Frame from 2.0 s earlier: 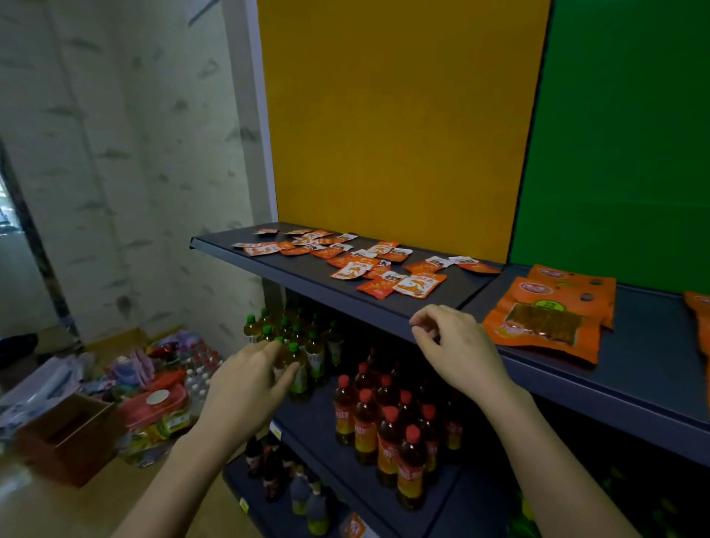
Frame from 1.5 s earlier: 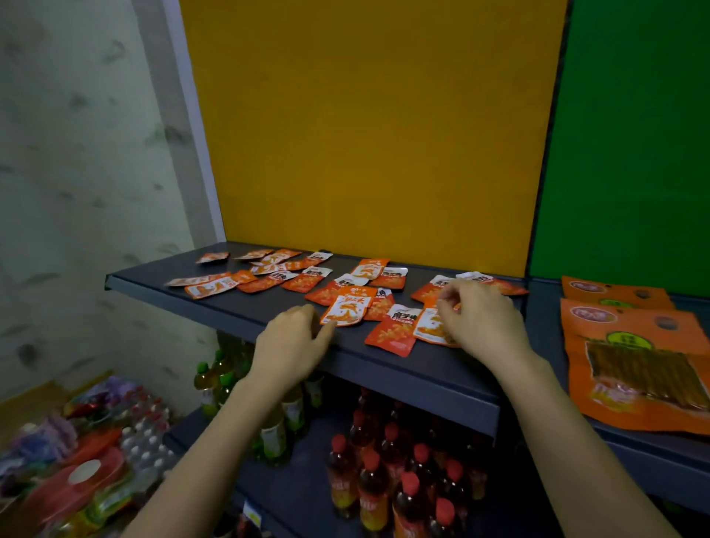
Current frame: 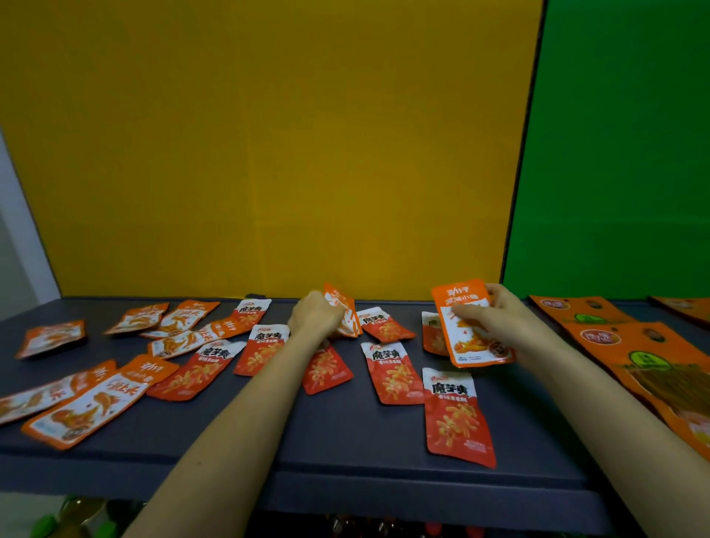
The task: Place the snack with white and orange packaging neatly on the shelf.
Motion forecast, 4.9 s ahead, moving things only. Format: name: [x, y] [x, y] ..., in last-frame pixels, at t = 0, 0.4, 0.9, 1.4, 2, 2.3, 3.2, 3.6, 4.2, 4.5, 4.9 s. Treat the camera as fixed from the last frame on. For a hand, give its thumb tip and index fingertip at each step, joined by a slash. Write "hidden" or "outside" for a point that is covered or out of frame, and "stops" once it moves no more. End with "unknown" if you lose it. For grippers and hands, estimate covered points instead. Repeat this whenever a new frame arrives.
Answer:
white and orange snack packet: [472, 324] [455, 314] [451, 313] [412, 303] [154, 376] [100, 398] [118, 386] [228, 357] outside hidden hidden
white and orange snack packet: [342, 311] [340, 310] [342, 295] [232, 277] [9, 387] [17, 390] outside [75, 331] outside outside outside
white and orange snack packet: [351, 323] [351, 323] [349, 316] [228, 240] [36, 374] [25, 377] outside [81, 338] outside outside hidden
white and orange snack packet: [50, 394] [50, 394] [50, 394] [50, 394] [50, 394] [50, 394] [4, 410] [115, 354] hidden hidden hidden
white and orange snack packet: [100, 402] [100, 402] [100, 402] [100, 402] [100, 402] [100, 402] [81, 397] [182, 358] outside hidden hidden
left hand: [338, 306]/[326, 309] [358, 309]/[312, 311] [352, 309]/[331, 306] [244, 273]/[247, 269] [28, 393]/[23, 386] [31, 400]/[29, 382] [5, 394]/[7, 377] [104, 335]/[108, 315] outside outside outside
right hand: [449, 306]/[462, 291] [438, 295]/[448, 287] [435, 293]/[445, 280] [394, 283]/[403, 271] [116, 365]/[169, 337] [73, 390]/[144, 341] [86, 382]/[140, 345] [205, 340]/[201, 339] outside unknown

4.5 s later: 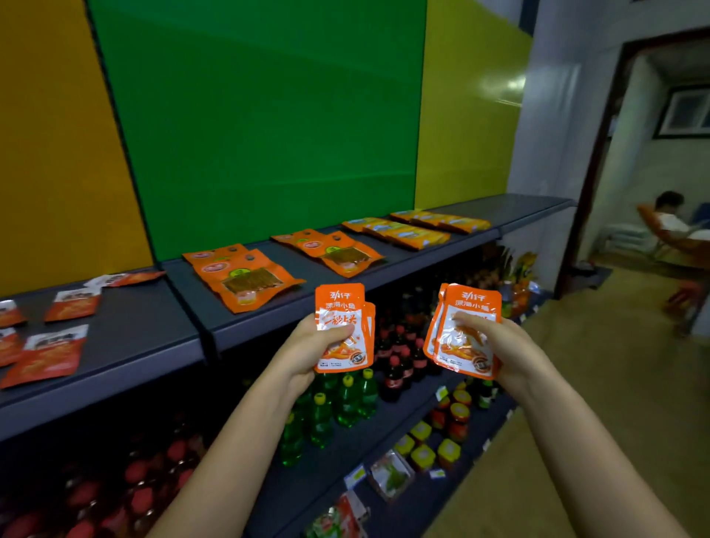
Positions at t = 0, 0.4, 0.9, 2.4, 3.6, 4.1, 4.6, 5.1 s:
white and orange snack packet: [467, 331] [528, 316] [554, 273] [522, 209] [440, 212] [467, 200] stops
white and orange snack packet: [341, 327] [433, 306] [495, 268] [510, 210] [452, 189] [461, 191] stops
white and orange snack packet: [369, 329] [455, 311] [511, 273] [498, 204] hidden hidden hidden hidden
white and orange snack packet: [434, 328] [503, 309] [533, 265] [514, 209] [450, 193] [460, 195] [468, 204] [467, 213]
left hand: [355, 325]/[356, 317] [444, 306]/[444, 299] [502, 269]/[502, 264] [516, 211]/[502, 211] [448, 195]/[452, 193] [458, 195]/[460, 194] [448, 191]/[454, 190] [454, 190]/[458, 192]
right hand: [451, 314]/[447, 313] [518, 298]/[515, 299] [546, 259]/[545, 259] [521, 202]/[519, 201] [443, 205]/[443, 207] [458, 189]/[457, 196] [465, 202]/[470, 203] [464, 209]/[470, 211]

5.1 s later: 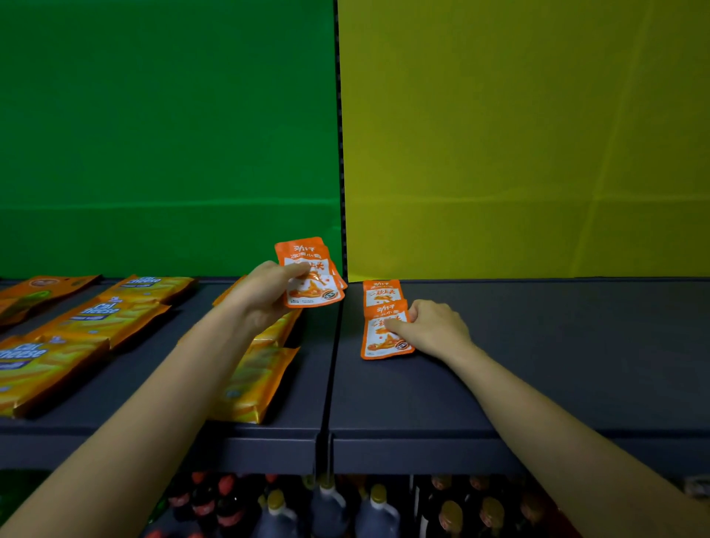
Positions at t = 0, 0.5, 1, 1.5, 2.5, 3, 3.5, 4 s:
white and orange snack packet: [308, 272] [345, 302] [348, 306] [356, 307] [391, 380] [397, 386] stops
white and orange snack packet: hidden hidden hidden [316, 299] [301, 279] [324, 285] [469, 283] [500, 269]
white and orange snack packet: hidden hidden hidden hidden [272, 278] [295, 286] [468, 329] [504, 333]
left hand: [313, 267]/[319, 273] [350, 297]/[354, 304] [338, 285]/[344, 297] [330, 291]/[338, 295] [295, 286]/[303, 283] [319, 292]/[324, 290] [460, 298]/[458, 289] [488, 332]/[469, 318]
right hand: [384, 316]/[408, 326] [344, 282]/[369, 299] [357, 294]/[359, 303] [356, 294]/[359, 302] [388, 348]/[406, 326] [397, 336]/[411, 333] [471, 277]/[474, 280] [497, 265]/[512, 268]

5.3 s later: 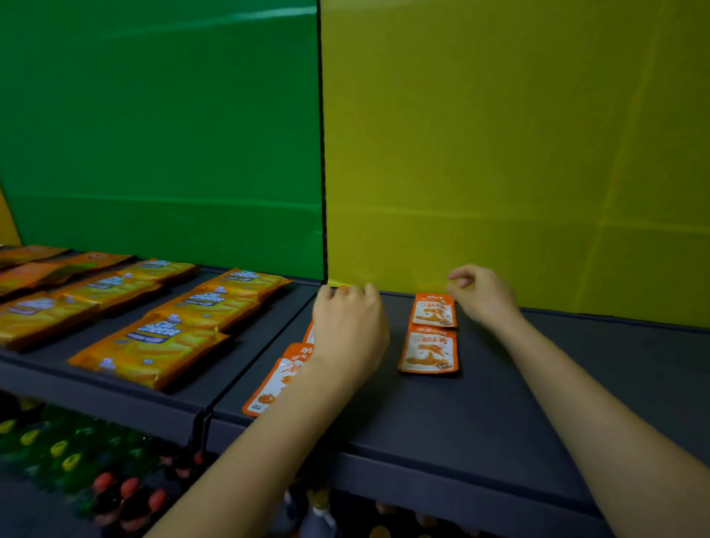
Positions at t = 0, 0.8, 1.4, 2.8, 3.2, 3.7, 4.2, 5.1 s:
left hand: [368, 329]/[364, 332] outside outside outside outside outside outside outside
right hand: [450, 283]/[449, 277] outside outside outside outside outside outside outside

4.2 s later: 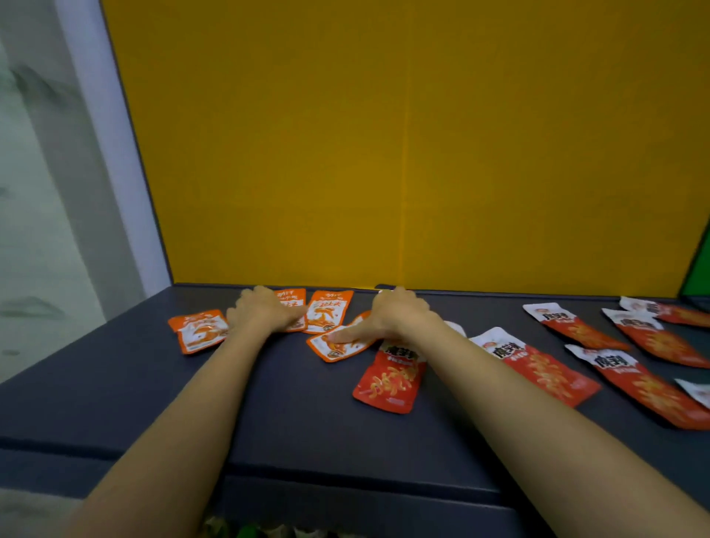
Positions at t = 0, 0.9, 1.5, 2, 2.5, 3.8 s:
white and orange snack packet: [342, 341] [333, 280] [325, 309] [326, 303] [394, 286] hidden
white and orange snack packet: [327, 310] [327, 310] [320, 327] [303, 310] [357, 291] hidden
white and orange snack packet: [290, 308] [202, 308] [218, 320] [227, 309] [266, 280] hidden
white and orange snack packet: [200, 331] [200, 331] [200, 331] [243, 324] [286, 301] hidden
left hand: [307, 304]/[257, 291] [209, 305]/[194, 302] [229, 318]/[178, 295] [235, 314]/[233, 296] [280, 276]/[277, 258] unknown
right hand: [331, 335]/[380, 306] [333, 263]/[352, 259] [299, 302]/[349, 288] [301, 311]/[340, 276] [368, 297]/[386, 272] unknown

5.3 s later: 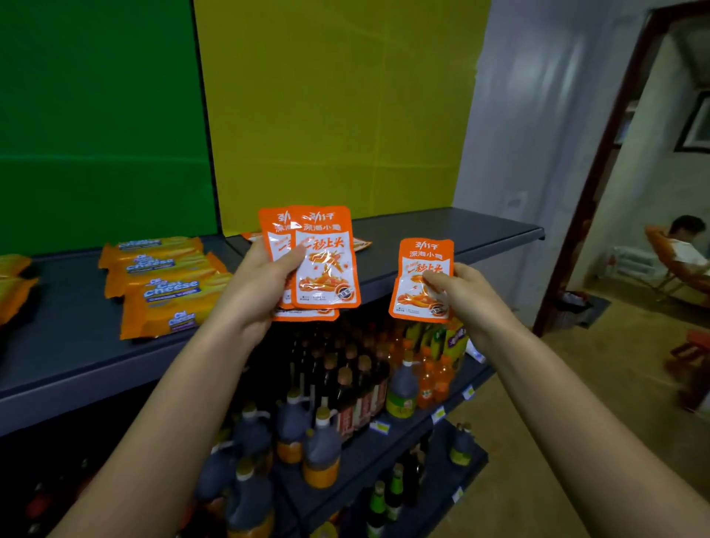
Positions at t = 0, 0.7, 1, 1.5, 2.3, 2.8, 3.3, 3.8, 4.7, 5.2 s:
white and orange snack packet: [423, 280] [370, 254] [371, 256] [371, 259] [371, 259] [371, 259] [371, 259] [371, 259] [371, 259] hidden
white and orange snack packet: [324, 256] [321, 220] [334, 216] [391, 223] [364, 227] [360, 224] hidden hidden [375, 216] [375, 216]
white and orange snack packet: [278, 250] [304, 209] [324, 204] [385, 211] [356, 202] [372, 207] [407, 209] [391, 217] [398, 226] [398, 226]
white and orange snack packet: [304, 312] [318, 256] [338, 250] [396, 251] [361, 228] [382, 231] [406, 228] [419, 240] [427, 238] [427, 238]
left hand: [304, 245]/[305, 236] [313, 208]/[309, 205] [330, 205]/[320, 202] [386, 212]/[373, 211] [345, 198]/[342, 202] [364, 202]/[352, 203] [397, 222]/[388, 217] [411, 232]/[389, 231] [407, 222]/[386, 225] [359, 289]/[325, 300]
right hand: [423, 270]/[418, 272] [371, 248]/[375, 248] [370, 251]/[382, 250] [396, 213]/[395, 222] [364, 219]/[370, 224] [365, 208]/[371, 210] [395, 203]/[391, 199] [384, 209]/[378, 214] [389, 210]/[382, 206] [382, 243]/[365, 237]

